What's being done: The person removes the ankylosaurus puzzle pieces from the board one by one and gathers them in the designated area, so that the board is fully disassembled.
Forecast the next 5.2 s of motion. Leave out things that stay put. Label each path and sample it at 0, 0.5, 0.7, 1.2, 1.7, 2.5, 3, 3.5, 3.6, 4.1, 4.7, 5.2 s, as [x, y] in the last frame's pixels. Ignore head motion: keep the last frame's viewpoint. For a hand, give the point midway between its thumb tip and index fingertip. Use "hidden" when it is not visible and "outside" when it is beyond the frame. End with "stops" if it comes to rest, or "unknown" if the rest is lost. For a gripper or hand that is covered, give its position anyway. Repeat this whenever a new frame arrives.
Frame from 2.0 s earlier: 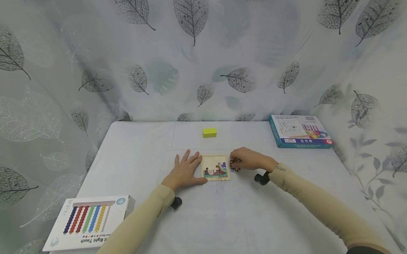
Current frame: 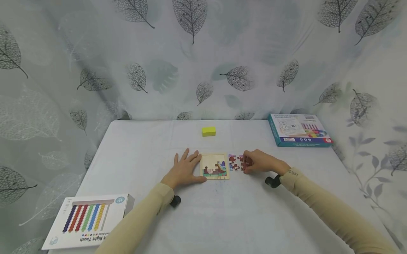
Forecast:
right hand: [246, 168] [246, 166] [246, 167] [245, 167] [244, 165] [224, 166] [219, 168] stops

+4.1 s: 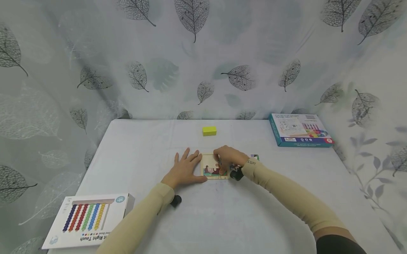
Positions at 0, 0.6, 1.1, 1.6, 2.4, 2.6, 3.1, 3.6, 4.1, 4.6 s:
blue and brown edge puzzle piece: [220, 163] [221, 163] [220, 164] [221, 162] [249, 159] [254, 163] [256, 166] stops
right hand: [221, 168] [221, 168] [221, 170] [223, 167] [248, 162] [253, 164] [257, 165] [256, 165] [256, 163] [250, 156]

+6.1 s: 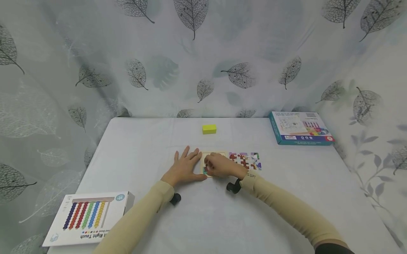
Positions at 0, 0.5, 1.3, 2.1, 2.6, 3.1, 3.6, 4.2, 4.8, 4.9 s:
green corner puzzle piece with dinosaur tail: [206, 169] [206, 169] [207, 169] [227, 164] [235, 172] [235, 174] [235, 176] stops
right hand: [208, 169] [208, 170] [210, 168] [231, 163] [238, 171] [237, 172] [236, 173] [232, 168] [221, 167] [219, 167]

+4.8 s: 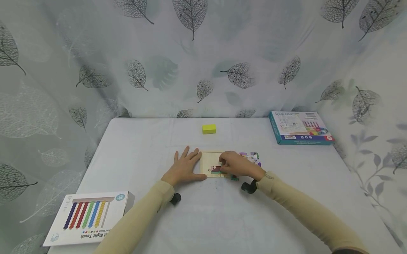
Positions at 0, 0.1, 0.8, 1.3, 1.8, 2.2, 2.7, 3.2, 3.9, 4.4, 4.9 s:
red, white and green edge puzzle piece: [214, 169] [214, 169] [214, 170] [214, 169] [215, 170] [215, 170] [223, 166] [238, 168] [244, 175] stops
right hand: [221, 167] [219, 167] [218, 171] [219, 170] [218, 170] [219, 169] [228, 162] [243, 166] [250, 173] [249, 174] [240, 172]

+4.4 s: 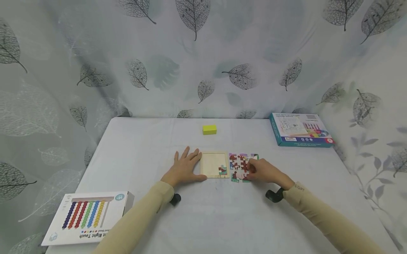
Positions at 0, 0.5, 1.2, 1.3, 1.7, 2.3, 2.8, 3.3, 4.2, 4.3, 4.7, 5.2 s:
green and red corner puzzle piece: [223, 170] [223, 170] [223, 170] [223, 170] [223, 170] [223, 169] [222, 168] [230, 167] [255, 174] [256, 174] [258, 177] [260, 179]
right hand: [249, 175] [240, 173] [223, 168] [222, 169] [222, 173] [222, 174] [222, 173] [231, 166] [256, 172] [256, 173] [258, 175] [260, 175]

